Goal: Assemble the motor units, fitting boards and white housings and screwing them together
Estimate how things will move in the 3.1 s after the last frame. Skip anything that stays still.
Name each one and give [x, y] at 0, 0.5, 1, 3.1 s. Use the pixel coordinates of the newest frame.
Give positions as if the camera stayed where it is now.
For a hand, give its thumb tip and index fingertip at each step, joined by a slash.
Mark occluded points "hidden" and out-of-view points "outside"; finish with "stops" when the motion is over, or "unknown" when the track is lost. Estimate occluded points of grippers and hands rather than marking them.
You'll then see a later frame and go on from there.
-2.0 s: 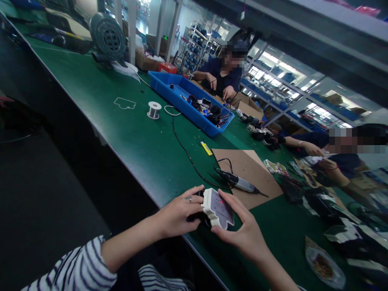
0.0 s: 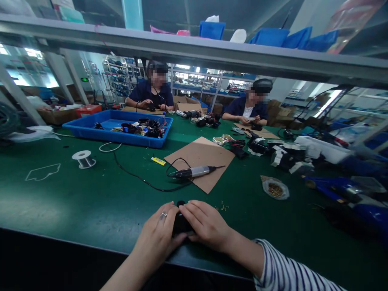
black motor unit: [181, 221] [191, 224] stops
black and silver electric screwdriver: [194, 172] [190, 175] [223, 146] [271, 204]
left hand: [183, 230]/[180, 210] [186, 234]/[185, 220] [183, 234]/[184, 219] [188, 236]/[185, 221]
right hand: [184, 235]/[179, 209] [198, 180]/[188, 166] [220, 157]/[217, 147] [225, 215]/[224, 210]

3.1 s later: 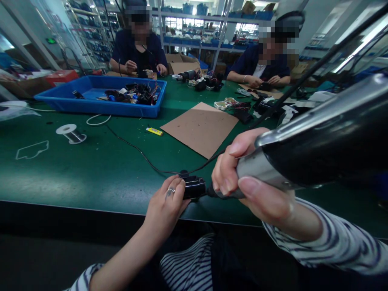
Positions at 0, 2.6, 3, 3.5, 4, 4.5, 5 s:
white plastic housing: hidden [168, 194] [175, 194] [176, 195] [173, 194] hidden hidden
black motor unit: [193, 187] [178, 187] [182, 187] [183, 189] [181, 185] [180, 183] [197, 189]
black and silver electric screwdriver: hidden [181, 131] [157, 134] [141, 134] [215, 114] [252, 125] [261, 119]
left hand: [189, 197]/[186, 185] [207, 198]/[208, 185] [206, 193]/[205, 176] [206, 191]/[206, 176] [204, 192]/[204, 177] [207, 194]/[203, 177] [197, 176]/[197, 170]
right hand: [231, 172]/[228, 168] [184, 115]/[178, 96] [159, 126]/[152, 109] [141, 136]/[150, 129] [215, 108]/[215, 87] [232, 138]/[234, 125] unknown

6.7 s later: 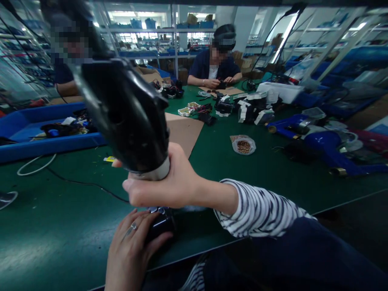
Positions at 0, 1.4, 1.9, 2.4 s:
black motor unit: [159, 224] [156, 234] [145, 248] hidden
black and silver electric screwdriver: [130, 125] hidden hidden [75, 180]
left hand: [168, 232]/[159, 214] [149, 234]/[152, 232] [135, 253]/[139, 227] [135, 248]/[140, 227]

